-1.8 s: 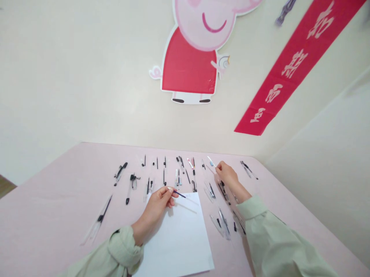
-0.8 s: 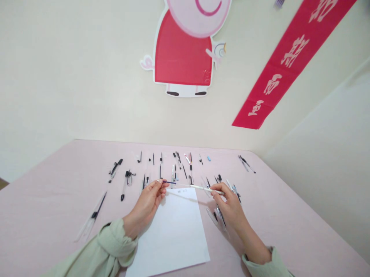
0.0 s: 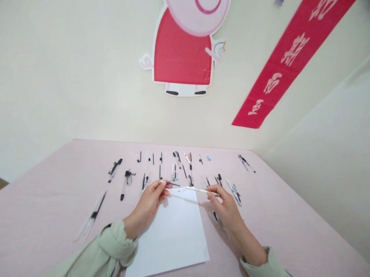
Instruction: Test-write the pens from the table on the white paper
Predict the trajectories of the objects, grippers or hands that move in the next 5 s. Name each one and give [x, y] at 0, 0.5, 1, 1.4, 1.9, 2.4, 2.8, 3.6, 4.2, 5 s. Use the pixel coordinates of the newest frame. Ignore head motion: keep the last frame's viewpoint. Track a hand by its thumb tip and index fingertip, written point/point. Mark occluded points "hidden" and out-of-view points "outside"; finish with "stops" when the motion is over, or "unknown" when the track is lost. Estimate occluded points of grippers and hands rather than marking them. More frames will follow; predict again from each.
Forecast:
white pen: [201, 190] [190, 194] [190, 193] [190, 193] [188, 194] [188, 193] [187, 194] [189, 195] [186, 193] [180, 194]
left hand: [168, 182]/[170, 183] [177, 192]/[181, 189] [177, 191]/[181, 189] [177, 191]/[180, 189] [177, 191]/[181, 189] [178, 192]/[181, 190] [175, 189]/[174, 191] [175, 189]/[174, 189] [175, 189]/[175, 188] [176, 189]/[178, 188]
right hand: [209, 193]/[206, 194] [199, 199]/[197, 199] [199, 199]/[198, 197] [200, 197]/[200, 200] [202, 195]/[198, 205] [204, 194]/[200, 206] [202, 197]/[198, 196] [203, 196]/[201, 203] [200, 198]/[202, 207] [196, 198]/[194, 206]

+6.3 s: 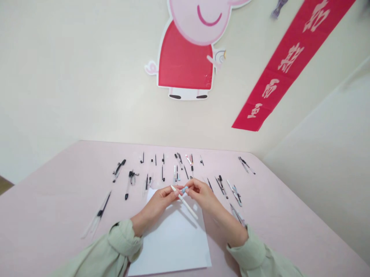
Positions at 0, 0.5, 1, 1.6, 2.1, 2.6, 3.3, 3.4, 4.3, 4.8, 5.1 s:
white pen: [184, 202] [184, 201] [245, 184] [205, 198] [209, 192] [207, 190] [208, 190] [209, 190] [217, 190] [203, 193] [202, 194]
light blue pen cap: [184, 190] [179, 191] [174, 192] [179, 193] [182, 198] [182, 198] [183, 198] [183, 198] [179, 194] [177, 189] [176, 189]
left hand: [181, 191]/[184, 195] [178, 188]/[183, 194] [176, 186]/[180, 194] [180, 192]/[182, 201] [183, 204]/[187, 209] [184, 204]/[187, 210] [184, 204]/[187, 210] [184, 205]/[186, 211] [181, 199]/[182, 202] [178, 192]/[177, 188] [177, 190]/[179, 189]
right hand: [186, 190]/[186, 190] [179, 204]/[174, 184] [235, 176]/[222, 178] [198, 192]/[194, 191] [198, 189]/[197, 193] [198, 189]/[200, 194] [199, 190]/[201, 194] [201, 189]/[202, 193] [203, 184]/[203, 189] [199, 190]/[198, 190] [199, 190]/[199, 192]

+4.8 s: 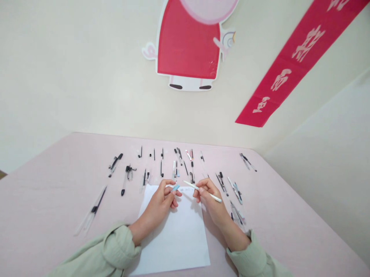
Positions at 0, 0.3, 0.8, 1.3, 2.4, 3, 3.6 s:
white pen: [203, 192] [202, 192] [202, 195] [199, 200] [194, 203] [182, 191] [247, 167]
light blue pen cap: [176, 188] [175, 187] [171, 186] [173, 188] [173, 193] [169, 187] [241, 159]
left hand: [177, 189]/[176, 185] [176, 188]/[178, 186] [174, 185]/[173, 183] [173, 181]/[170, 186] [179, 190]/[179, 197] [171, 181]/[170, 185] [175, 182]/[178, 187]
right hand: [199, 188]/[198, 188] [199, 188]/[199, 190] [198, 192]/[197, 192] [193, 198]/[192, 198] [188, 201]/[187, 205] [197, 199]/[192, 197] [252, 174]/[249, 176]

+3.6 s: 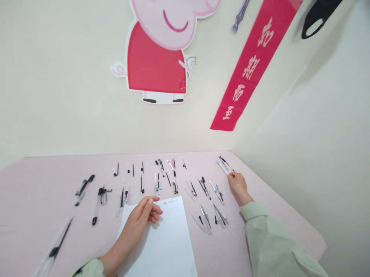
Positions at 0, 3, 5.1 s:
right hand: [230, 175]/[228, 177] [215, 172]/[209, 184] unknown

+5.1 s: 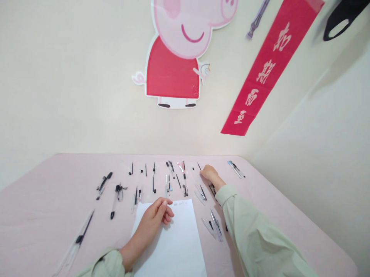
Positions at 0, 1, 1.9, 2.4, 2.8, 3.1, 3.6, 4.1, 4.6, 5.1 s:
clear pen with black refill: hidden [164, 199] [165, 201] [168, 202] [167, 201] [166, 201] [171, 196] [190, 198] [185, 201] [183, 200]
left hand: [169, 200]/[172, 205] [172, 202]/[171, 210] [171, 201]/[171, 208] [173, 204]/[176, 207] [171, 204]/[175, 205] [168, 201]/[172, 201] [166, 200]/[170, 197] [163, 198]/[163, 198] [164, 198]/[164, 198] [167, 198]/[169, 193]

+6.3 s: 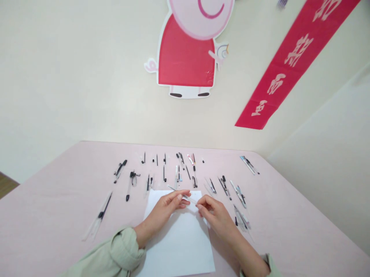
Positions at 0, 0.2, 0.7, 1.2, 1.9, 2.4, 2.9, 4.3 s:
clear pen with black refill: [183, 196] [183, 196] [184, 197] [183, 197] [183, 197] [186, 193] [175, 191] [171, 189]
black and clear pen cap: [203, 162] [203, 162] [203, 162] [203, 162] [203, 162] [203, 162] [203, 162] [191, 192]
left hand: [183, 195]/[190, 192] [183, 194]/[190, 192] [183, 195]/[190, 194] [183, 194]/[190, 195] [183, 193]/[190, 193] [186, 197]/[188, 203] [181, 189]/[184, 191] [178, 188]/[181, 188]
right hand: [199, 206]/[198, 212] [199, 206]/[200, 213] [199, 205]/[200, 213] [197, 207]/[194, 211] [195, 210]/[194, 213] [200, 201]/[200, 207] [205, 181]/[204, 181] [193, 196]/[192, 195]

